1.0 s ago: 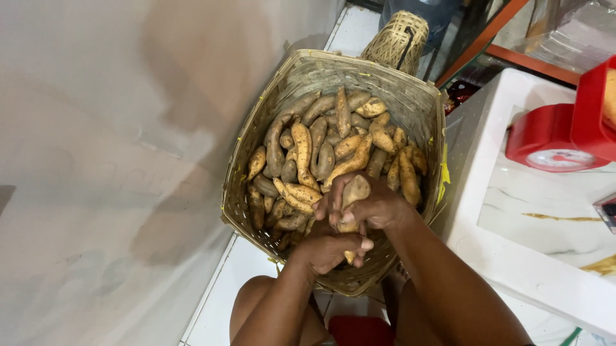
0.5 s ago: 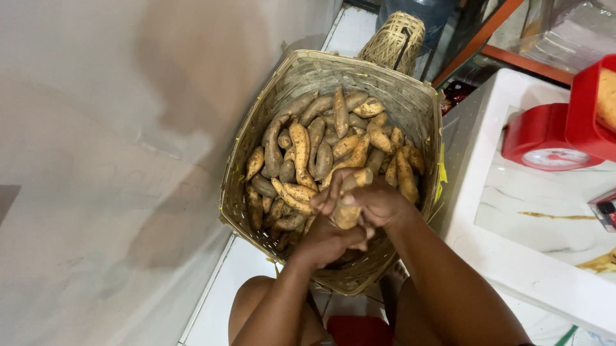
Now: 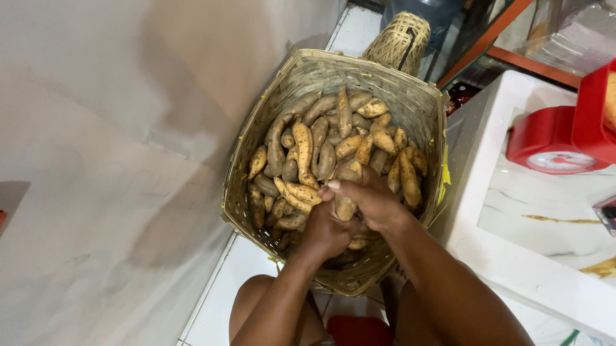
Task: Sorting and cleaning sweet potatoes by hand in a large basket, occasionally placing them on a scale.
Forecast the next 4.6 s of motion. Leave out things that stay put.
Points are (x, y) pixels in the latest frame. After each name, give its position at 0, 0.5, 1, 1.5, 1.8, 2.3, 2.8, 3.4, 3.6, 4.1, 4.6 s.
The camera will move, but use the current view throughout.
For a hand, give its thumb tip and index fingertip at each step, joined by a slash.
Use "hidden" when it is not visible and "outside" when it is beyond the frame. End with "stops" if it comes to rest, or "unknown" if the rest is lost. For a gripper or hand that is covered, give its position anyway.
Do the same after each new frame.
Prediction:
long tan sweet potato: (346, 195) (344, 193) (347, 205) (352, 206) (350, 202) (348, 199) (337, 194) (332, 191) (337, 196) stops
left hand: (355, 226)/(355, 215) (352, 218)/(345, 212) (358, 228)/(361, 222) (361, 230)/(364, 223) (366, 221)/(365, 218) (342, 194)/(355, 191) (320, 184)/(346, 195) (316, 181)/(340, 185) (322, 183)/(339, 186) (320, 179)/(345, 187) (318, 186)/(348, 200)
right hand: (328, 185)/(333, 182) (325, 185)/(332, 175) (329, 206)/(324, 198) (336, 191)/(333, 195) (339, 194)/(334, 191) (349, 154)/(335, 165) (348, 161)/(343, 173) (326, 194)/(330, 163) (340, 162)/(327, 166) (347, 155)/(328, 167) (343, 163)/(333, 175)

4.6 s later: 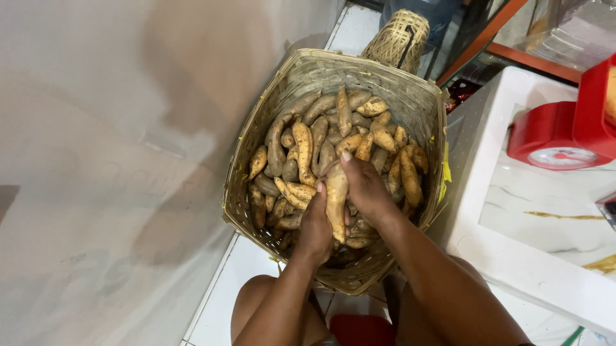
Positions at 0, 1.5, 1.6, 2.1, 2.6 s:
long tan sweet potato: (337, 199) (348, 192) (346, 197) (346, 193) (348, 190)
left hand: (317, 185)/(347, 199) (338, 188)/(356, 205) (328, 187)/(354, 208) (330, 187)/(354, 198) (334, 190)/(354, 191)
right hand: (342, 162)/(332, 174) (348, 153)/(333, 164) (337, 168)/(330, 158) stops

